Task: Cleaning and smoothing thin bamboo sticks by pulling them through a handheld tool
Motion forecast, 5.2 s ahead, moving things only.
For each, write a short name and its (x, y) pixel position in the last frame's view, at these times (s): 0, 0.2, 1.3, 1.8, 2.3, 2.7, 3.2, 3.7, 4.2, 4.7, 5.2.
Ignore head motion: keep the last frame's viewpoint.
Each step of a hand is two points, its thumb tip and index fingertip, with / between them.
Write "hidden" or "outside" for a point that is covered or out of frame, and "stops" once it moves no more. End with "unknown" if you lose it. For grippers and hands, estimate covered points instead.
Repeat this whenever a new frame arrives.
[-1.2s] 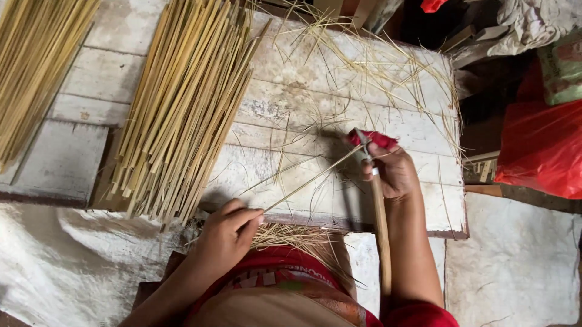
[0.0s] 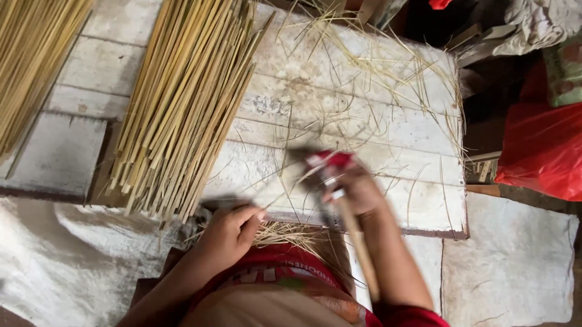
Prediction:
thin bamboo stick: (296, 184) (299, 182) (297, 187) (305, 178) (297, 175) (295, 174) (278, 192) (276, 201) (265, 202) (279, 196) (207, 112)
knife with long wooden handle: (352, 227) (394, 206) (341, 229) (333, 230) (341, 226) (319, 229) (323, 229) (338, 223) (341, 225) (357, 222) (362, 233)
left hand: (260, 216)/(269, 212) (259, 218)/(266, 208) (262, 217)/(271, 211) (268, 209)/(271, 202) (256, 202)/(260, 202) (256, 204)/(259, 196) (265, 209)/(267, 202) (270, 210)/(273, 209) (261, 211)/(261, 210) (269, 206)/(273, 208) (230, 142)/(234, 139)
right hand: (325, 174)/(317, 158) (397, 135)/(391, 132) (317, 183)/(309, 161) (310, 183)/(301, 172) (321, 175)/(314, 160) (292, 187)/(290, 186) (301, 180)/(294, 178) (325, 167)/(319, 168) (328, 170)/(324, 168) (348, 169)/(339, 145) (363, 178)/(343, 168)

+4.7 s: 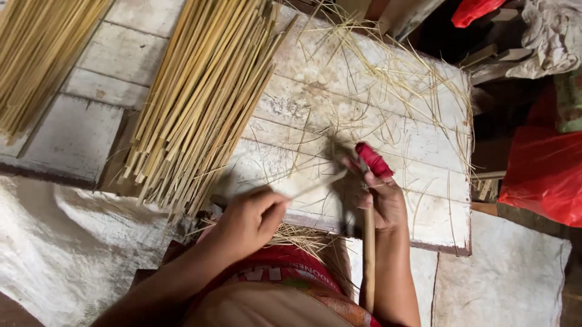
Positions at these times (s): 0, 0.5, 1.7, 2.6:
thin bamboo stick: (296, 196) (236, 106) (316, 188) (317, 190)
knife with long wooden handle: (369, 229) (373, 241) (384, 235) (326, 250)
left hand: (285, 206)/(288, 208) (256, 138)/(259, 136) (277, 216)/(281, 213) (279, 220)/(285, 207)
right hand: (365, 175)/(357, 151) (378, 185)/(358, 174) (350, 182)/(344, 183) (303, 206)/(290, 186)

